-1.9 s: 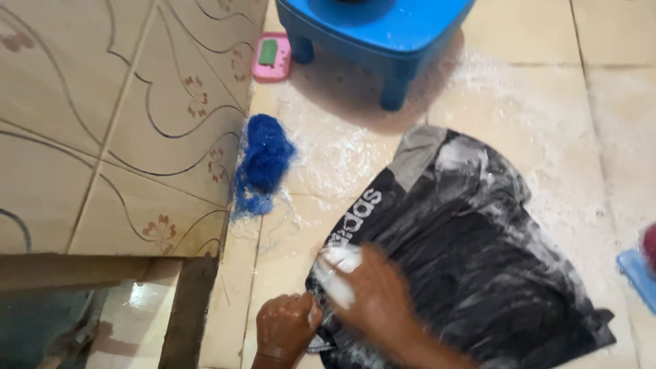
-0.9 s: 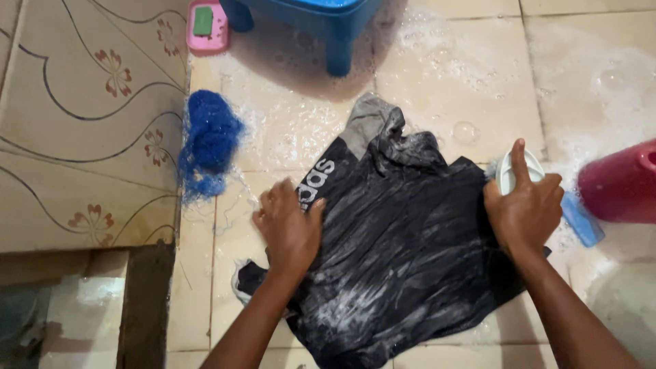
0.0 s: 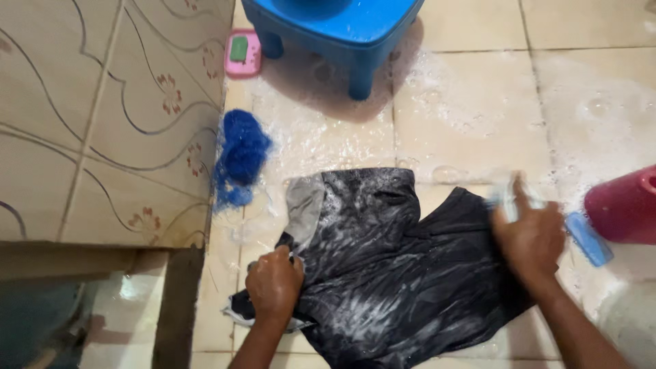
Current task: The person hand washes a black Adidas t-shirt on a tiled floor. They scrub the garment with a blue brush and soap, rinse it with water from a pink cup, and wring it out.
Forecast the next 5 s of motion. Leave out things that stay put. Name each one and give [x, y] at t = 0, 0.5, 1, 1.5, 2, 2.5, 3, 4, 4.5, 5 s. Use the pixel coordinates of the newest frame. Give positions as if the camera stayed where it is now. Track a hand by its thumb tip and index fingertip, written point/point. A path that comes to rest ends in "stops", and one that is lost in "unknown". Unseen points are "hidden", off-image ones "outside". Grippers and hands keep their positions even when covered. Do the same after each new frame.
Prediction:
black Adidas shorts: [384, 266] [373, 266] [387, 257] [384, 251] [383, 252] [380, 256] [381, 268] [368, 286] [368, 294] [386, 299]
white oval scrub brush: [515, 205] [526, 257] [461, 176] [547, 162] [509, 195] [475, 185] [533, 154] [454, 185] [543, 178] [543, 178]
left hand: [295, 259]/[285, 265] [281, 252]/[269, 260] [297, 268]/[287, 276] [279, 257]/[268, 262] [275, 257]/[263, 248] [356, 264]/[348, 254] [339, 302]/[325, 306] [336, 294]/[322, 299] [337, 276]/[312, 240] [290, 188]/[266, 173]
right hand: [485, 203]/[513, 172] [506, 263]/[528, 228] [439, 181]/[481, 169] [516, 163]/[541, 133] [490, 205]/[504, 167] [447, 199]/[474, 162] [500, 158]/[525, 127] [432, 195]/[443, 156] [405, 229]/[434, 202] [506, 246]/[484, 249]

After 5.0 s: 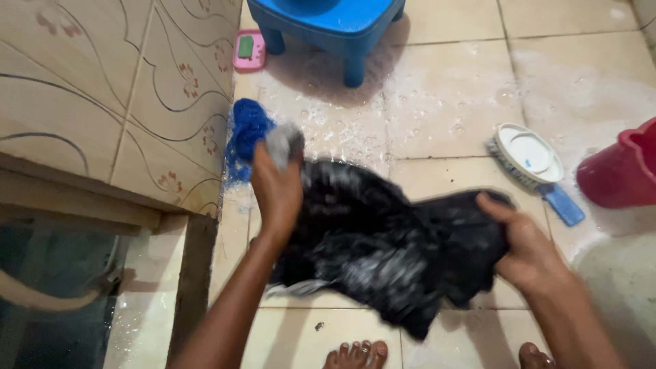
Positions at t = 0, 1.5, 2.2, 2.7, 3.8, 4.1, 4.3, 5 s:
black Adidas shorts: [379, 241] [438, 270] [438, 270] [403, 212] [388, 187] [388, 187] [388, 187] [388, 196]
dark pink plastic mug: [620, 169] [620, 169] [620, 169] [620, 169] [489, 275] [483, 270] [548, 167] [597, 136]
left hand: [300, 151]/[281, 141] outside/[622, 164] [441, 208]/[418, 193] [419, 255]/[414, 212] [421, 212]/[417, 223] [427, 194]/[420, 193] [389, 233]/[378, 198] [367, 292]/[326, 226]
right hand: [478, 197]/[463, 202] outside outside [550, 146]/[618, 94] [482, 288]/[466, 282] [489, 256]/[478, 257] [558, 156]/[562, 156] [370, 248]/[362, 217]

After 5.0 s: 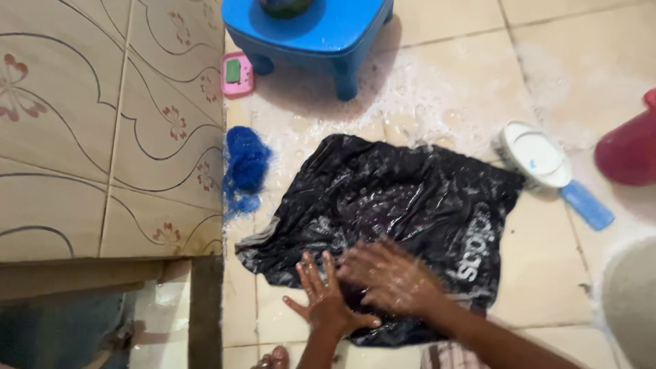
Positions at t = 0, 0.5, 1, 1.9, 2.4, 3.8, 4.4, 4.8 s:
black Adidas shorts: [390, 225] [381, 208] [389, 212] [444, 201] [441, 222] [448, 235] [422, 243] [406, 248]
left hand: [376, 325]/[327, 253] [368, 313]/[316, 245] [374, 318]/[320, 245] [354, 265]/[351, 256] [354, 332]/[349, 324] [359, 221]/[350, 217] [300, 260]/[293, 247] [288, 246]/[284, 236]
right hand: [375, 279]/[364, 246] [379, 259]/[376, 223] [329, 257]/[317, 230] [376, 252]/[360, 222] [330, 280]/[307, 259] [430, 206]/[438, 173] [450, 197]/[461, 159] [430, 202]/[432, 168]

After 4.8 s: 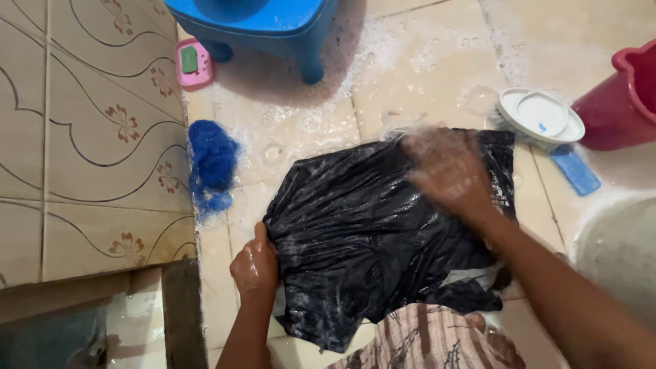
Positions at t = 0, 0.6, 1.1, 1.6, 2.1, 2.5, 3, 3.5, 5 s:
black Adidas shorts: [384, 236] [379, 226] [386, 233] [468, 11] [390, 171] [383, 178] [362, 168] [374, 179] [377, 196]
white oval scrub brush: [540, 117] [540, 117] [540, 117] [540, 117] [540, 117] [541, 104] [330, 249] [359, 274] [420, 131]
left hand: [265, 243]/[260, 233] [254, 217]/[248, 204] [339, 203]/[320, 189] [283, 84]/outside [368, 239]/[357, 196] [361, 252]/[332, 207] [359, 283]/[307, 224] [366, 302]/[303, 238] [351, 282]/[327, 237]
right hand: [407, 184]/[407, 147] [429, 167]/[429, 131] [434, 179]/[446, 172] [564, 95]/[579, 19] [402, 260]/[397, 250] [499, 121]/[537, 67] [341, 258]/[336, 217] [400, 233]/[399, 200] [412, 148]/[402, 102]

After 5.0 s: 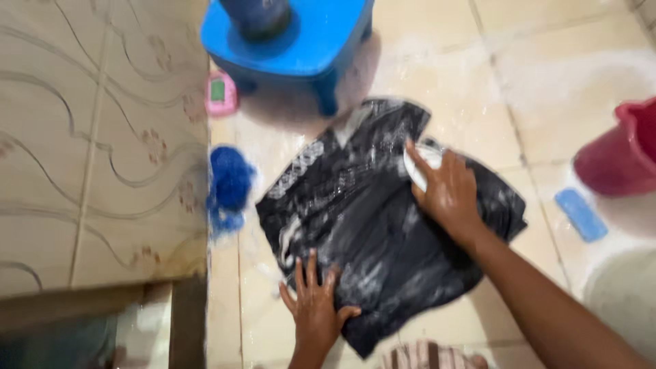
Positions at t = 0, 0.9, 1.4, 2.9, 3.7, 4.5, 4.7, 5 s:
black Adidas shorts: [384, 225] [403, 261] [402, 265] [393, 245] [409, 238] [406, 247] stops
white oval scrub brush: [425, 167] [424, 187] [404, 183] [440, 162] [390, 293] [516, 196] [408, 243] [455, 196]
left hand: [358, 310]/[335, 264] [367, 323]/[357, 330] [304, 281]/[283, 247] [305, 288]/[280, 257] [307, 286]/[282, 257] [302, 289]/[278, 258] stops
right hand: [419, 182]/[409, 141] [404, 203]/[415, 181] [382, 208]/[392, 176] [410, 184]/[424, 157] [447, 249]/[451, 215] [479, 210]/[492, 174] [405, 261]/[407, 236] [440, 215]/[441, 179]

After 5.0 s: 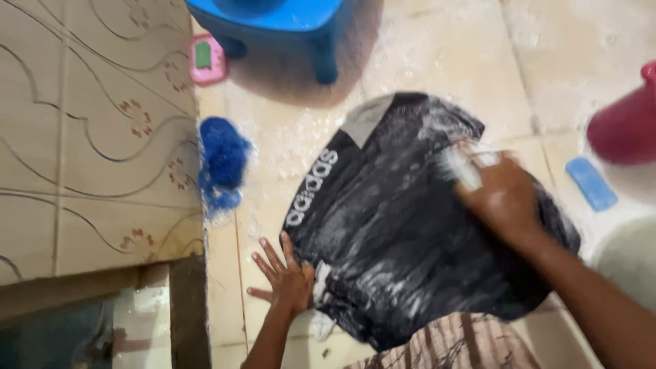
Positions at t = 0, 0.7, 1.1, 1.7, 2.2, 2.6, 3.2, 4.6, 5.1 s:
black Adidas shorts: [420, 225] [426, 228] [427, 240] [442, 226] [387, 119] [374, 160] [377, 166] [373, 175] [394, 226]
white oval scrub brush: [472, 167] [558, 118] [583, 129] [583, 129] [596, 90] [568, 106] [339, 227] [458, 141] [548, 195]
left hand: [309, 267]/[283, 237] [309, 267]/[284, 236] [327, 276]/[285, 250] [282, 186]/[291, 171] [331, 203]/[347, 207] [365, 274]/[349, 223] [329, 268]/[330, 266] [383, 231]/[374, 214] [435, 342]/[430, 322]
right hand: [457, 187]/[460, 149] [521, 128]/[547, 78] [400, 184]/[421, 153] [549, 40]/[531, 43] [580, 83]/[599, 63] [542, 127]/[577, 77] [327, 241]/[317, 192] [460, 165]/[474, 115] [507, 205]/[570, 170]

